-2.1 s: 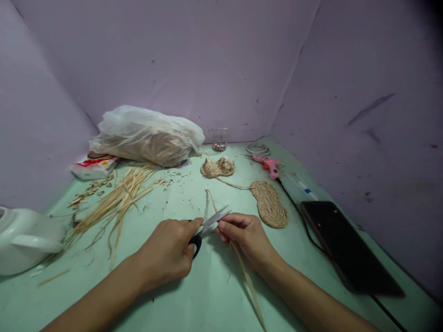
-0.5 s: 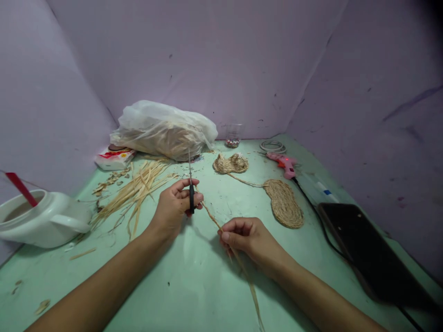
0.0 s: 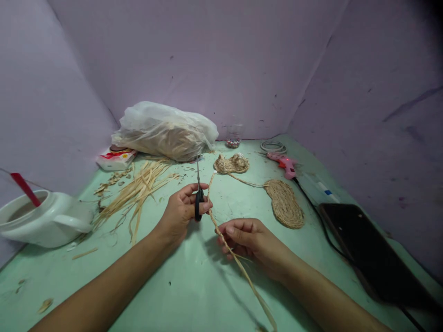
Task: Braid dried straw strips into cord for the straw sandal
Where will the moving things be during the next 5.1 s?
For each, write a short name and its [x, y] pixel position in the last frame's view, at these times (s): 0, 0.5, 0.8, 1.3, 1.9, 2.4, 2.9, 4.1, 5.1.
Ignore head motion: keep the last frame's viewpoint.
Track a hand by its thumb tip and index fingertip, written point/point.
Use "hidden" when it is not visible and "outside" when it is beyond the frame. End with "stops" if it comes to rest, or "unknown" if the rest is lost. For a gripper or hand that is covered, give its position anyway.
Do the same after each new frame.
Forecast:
black-handled scissors: [199, 193] [203, 195] [209, 201] [221, 221] [181, 193] [178, 197] stops
twisted straw cord: [230, 251] [232, 253] [217, 252] [218, 259] [210, 257] [229, 226] [239, 236] [239, 229] [237, 234]
left hand: [211, 205]/[206, 188] [214, 208]/[209, 191] [219, 216]/[215, 194] [232, 235]/[228, 205] [182, 197]/[174, 203] [236, 233]/[229, 250] [234, 244]/[222, 252] [243, 237]/[240, 249] [241, 245]/[233, 250]
right hand: [226, 227]/[217, 234] [223, 231]/[217, 238] [224, 226]/[225, 228] [236, 210]/[231, 211] [237, 206]/[239, 212] [241, 204]/[237, 207] [238, 220]/[242, 221] [249, 197]/[248, 200] [241, 212]/[245, 214]

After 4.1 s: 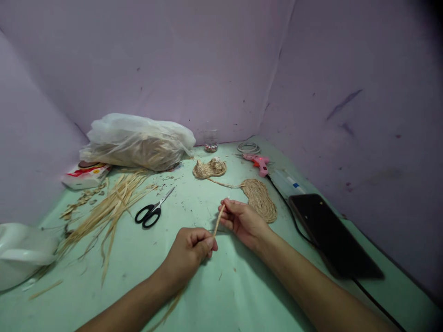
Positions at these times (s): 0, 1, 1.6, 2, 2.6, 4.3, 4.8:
black-handled scissors: [154, 209] [154, 209] [154, 209] [154, 209] [158, 206] [192, 233] [161, 216]
twisted straw cord: [215, 233] [213, 239] [208, 232] [203, 261] [219, 252] [229, 250] [225, 247]
left hand: [218, 241]/[216, 253] [216, 249]/[208, 256] [214, 237]/[207, 247] [212, 234]/[207, 249] [151, 216]/[155, 208] [182, 247]/[198, 239] unknown
right hand: [224, 200]/[223, 203] [217, 216]/[220, 217] [215, 212]/[211, 212] [209, 222]/[207, 219] [209, 218]/[207, 219] [210, 222]/[209, 224] [210, 217]/[210, 216]

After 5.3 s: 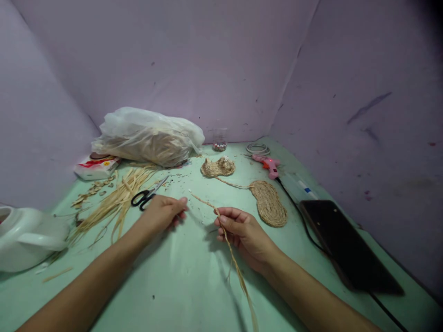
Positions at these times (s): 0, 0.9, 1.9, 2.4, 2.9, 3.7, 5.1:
twisted straw cord: [230, 249] [207, 266] [194, 262] [202, 264] [202, 255] [214, 260] [227, 240]
left hand: [187, 199]/[185, 212] [190, 198]/[190, 207] [185, 201]/[185, 213] [198, 204]/[199, 215] [199, 209]/[196, 219] [179, 187]/[183, 192] [206, 218]/[204, 222]
right hand: [219, 217]/[218, 213] [206, 230]/[198, 242] [198, 281]/[202, 289] [197, 241]/[196, 258] [194, 259]/[193, 272] [204, 241]/[199, 246] [227, 212]/[224, 219]

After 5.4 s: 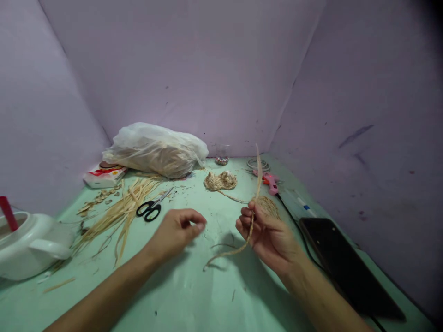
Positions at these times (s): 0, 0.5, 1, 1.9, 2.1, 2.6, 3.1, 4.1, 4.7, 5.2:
twisted straw cord: [250, 233] [284, 188] [255, 185] [263, 163] [265, 167] [242, 177] [234, 183] [239, 195] [237, 199] [237, 200]
woven straw sandal with strap: [220, 182] [222, 181] [226, 199] [225, 200] [225, 208] [224, 212] stops
left hand: [208, 229]/[208, 229] [210, 184]/[209, 183] [220, 213]/[222, 220] [220, 174]/[221, 176] [220, 197]/[217, 206] [213, 181]/[218, 181] [210, 190]/[217, 188] [209, 191]/[214, 193] [214, 192]/[214, 194] [215, 192]/[215, 194]
right hand: [255, 209]/[253, 208] [280, 172]/[279, 173] [248, 163]/[249, 163] [273, 143]/[278, 140] [284, 148]/[289, 147] [261, 158]/[262, 157] [253, 164]/[253, 163] [250, 191]/[250, 192] [240, 200]/[240, 201] [240, 199]/[239, 202]

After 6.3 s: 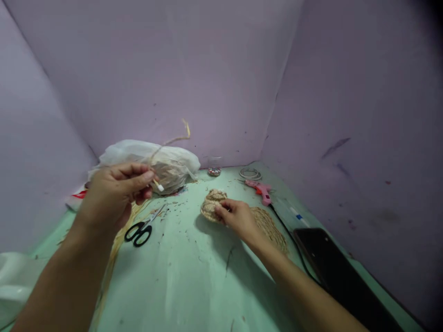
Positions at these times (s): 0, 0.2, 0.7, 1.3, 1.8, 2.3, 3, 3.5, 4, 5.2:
twisted straw cord: [166, 143] [170, 197] [215, 258] [202, 271] [199, 300] [194, 284] [182, 326] [193, 331] [185, 330] [211, 315]
woven straw sandal with strap: [213, 206] [214, 195] [218, 195] stops
left hand: [155, 176]/[152, 174] [172, 204]/[169, 204] [188, 243]/[192, 245] [206, 250]/[204, 255] [200, 246]/[190, 254] [184, 230]/[179, 238] [209, 270]/[210, 278] [216, 270]/[210, 282] [217, 261]/[211, 272] [219, 263]/[215, 272]
right hand: [217, 207]/[216, 213] [216, 194]/[214, 188] [230, 230]/[223, 227] [189, 279]/[194, 292] [193, 277]/[190, 278] [186, 289]/[185, 280] [203, 260]/[204, 256] [215, 244]/[219, 248] [217, 242]/[213, 240] [217, 240]/[218, 247]

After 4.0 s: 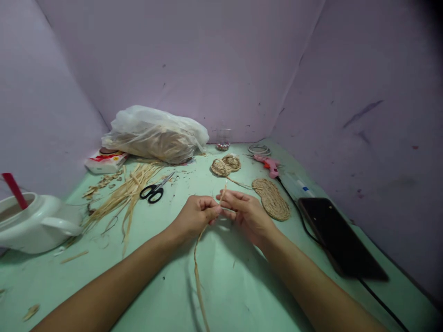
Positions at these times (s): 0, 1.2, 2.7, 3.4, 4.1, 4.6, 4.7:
twisted straw cord: [196, 255] [218, 249] [205, 242] [194, 252] [209, 241] [203, 238] [203, 236]
left hand: [225, 210]/[219, 219] [226, 214]/[222, 222] [222, 215]/[218, 220] [225, 222]/[221, 225] [224, 217]/[222, 224] [218, 221]/[219, 225] [218, 222]/[218, 227]
right hand: [225, 195]/[221, 195] [225, 195]/[225, 202] [218, 204]/[217, 208] [220, 201]/[226, 207] [223, 197]/[228, 203] [220, 201]/[225, 206] [222, 201]/[226, 206]

